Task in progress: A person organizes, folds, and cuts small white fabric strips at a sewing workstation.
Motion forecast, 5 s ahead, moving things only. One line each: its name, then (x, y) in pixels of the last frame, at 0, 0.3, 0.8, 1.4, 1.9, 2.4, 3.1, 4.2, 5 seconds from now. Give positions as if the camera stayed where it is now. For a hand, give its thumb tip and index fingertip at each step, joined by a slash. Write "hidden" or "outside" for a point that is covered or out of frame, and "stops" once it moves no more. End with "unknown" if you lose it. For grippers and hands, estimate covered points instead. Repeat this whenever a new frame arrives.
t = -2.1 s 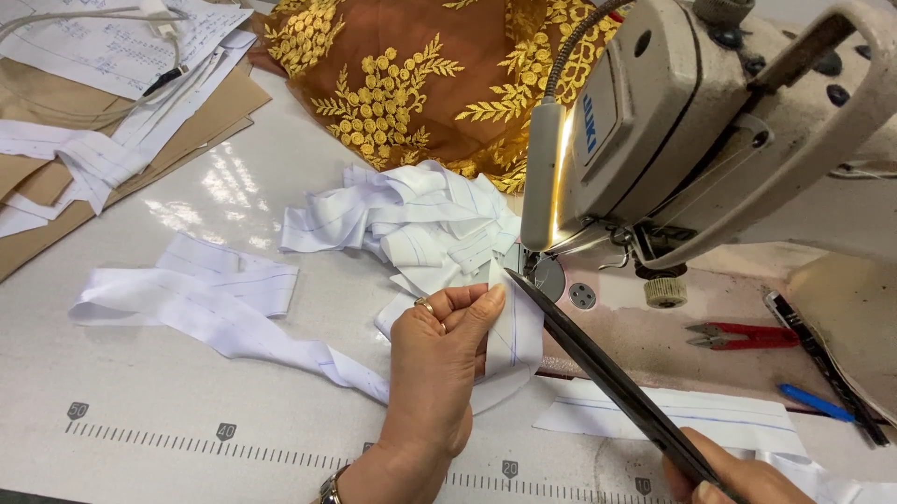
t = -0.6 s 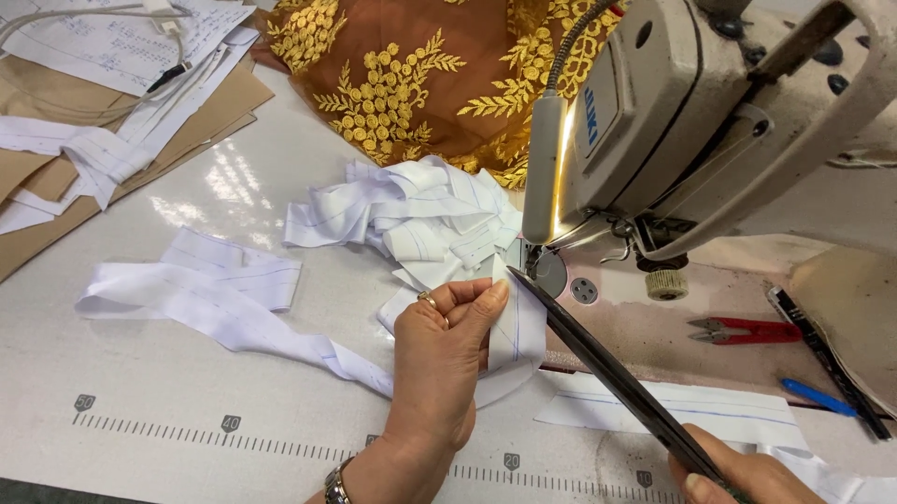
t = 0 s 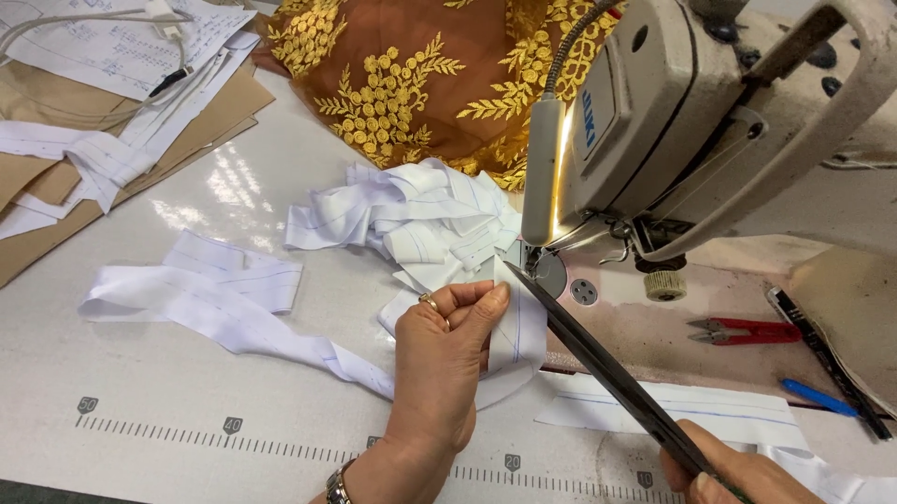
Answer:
large green-handled scissors: (636, 399) (631, 393) (630, 395) (629, 395) (695, 438) outside outside outside outside
long twisted white fabric strip: (294, 346) (296, 345) (296, 345) (297, 344) (299, 348) (466, 336) (466, 342) (328, 372) (303, 366)
left hand: (503, 286)/(502, 291) (506, 289)/(504, 291) (510, 290)/(507, 293) (511, 289)/(508, 294) (482, 291)/(474, 294) (470, 292)/(454, 300) (471, 296)/(455, 298) (454, 286)/(447, 295) (456, 294)/(451, 300)

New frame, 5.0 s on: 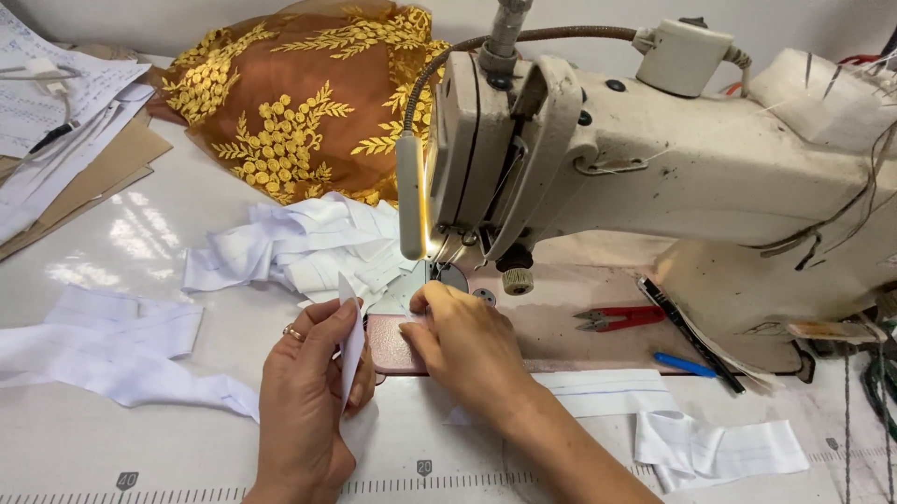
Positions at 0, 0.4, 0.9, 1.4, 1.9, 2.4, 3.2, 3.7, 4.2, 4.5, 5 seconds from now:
long twisted white fabric strip: (196, 389) (215, 380) (361, 372) (276, 398) (250, 407) (231, 404) (225, 397) (189, 389) (185, 389) (194, 389) (204, 389)
white fabric strip with blue line: (624, 392) (624, 392) (624, 392) (624, 392) (634, 396) (622, 400) (617, 421) (588, 387) (572, 374) stops
tiny white fabric scrap: (411, 319) (455, 345) outside hidden hidden hidden hidden hidden hidden hidden hidden
left hand: (351, 304)/(349, 311) (364, 300)/(359, 310) (364, 314)/(374, 315) (418, 330)/(408, 332) (442, 345)/(439, 348) (459, 359)/(454, 362) (457, 358)/(449, 359) (379, 363)/(377, 374) (369, 387)/(372, 394) (418, 412)/(405, 419) (426, 419)/(413, 421)
right hand: (407, 327)/(420, 315) (462, 355)/(480, 357) outside (860, 464)/(864, 489) (469, 400)/(506, 420) (487, 383)/(493, 395) (496, 365)/(480, 349) (496, 407)/(466, 385) (510, 436)/(490, 444) (502, 451)/(467, 448) (503, 448)/(468, 442)

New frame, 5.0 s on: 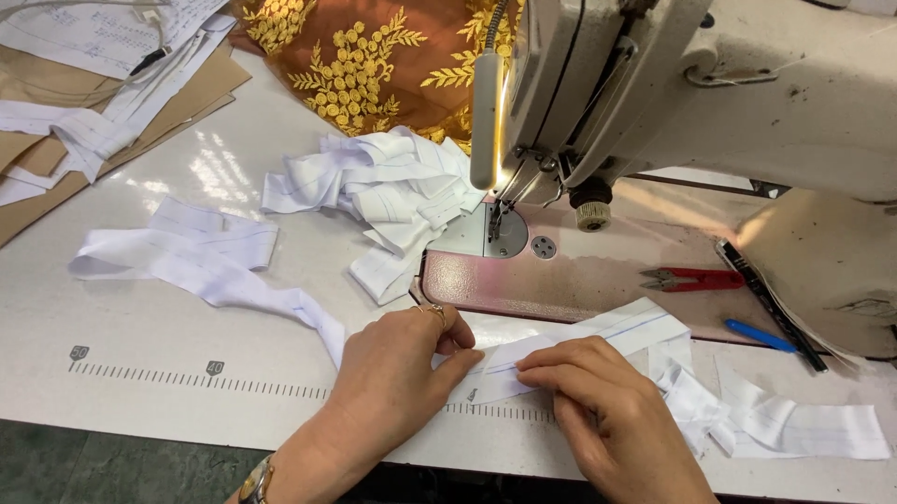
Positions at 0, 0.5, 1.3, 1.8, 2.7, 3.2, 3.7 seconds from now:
long twisted white fabric strip: (273, 300) (275, 299) (277, 299) (300, 319) (312, 320) (325, 318) (257, 283)
white fabric strip with blue line: (631, 326) (634, 326) (652, 341) (683, 377) (708, 390) (646, 353) (372, 293)
left hand: (475, 354)/(462, 355) (472, 353)/(457, 343) (492, 336)/(480, 332) (546, 349)/(540, 322) (560, 348)/(549, 340) (521, 329)/(520, 322) (186, 65)/(155, 47)
right hand: (553, 389)/(518, 379) (562, 382)/(526, 373) (534, 348)/(535, 351) (566, 344)/(558, 337) (577, 353)/(557, 345) (765, 415)/(785, 385) (383, 312)/(377, 299)

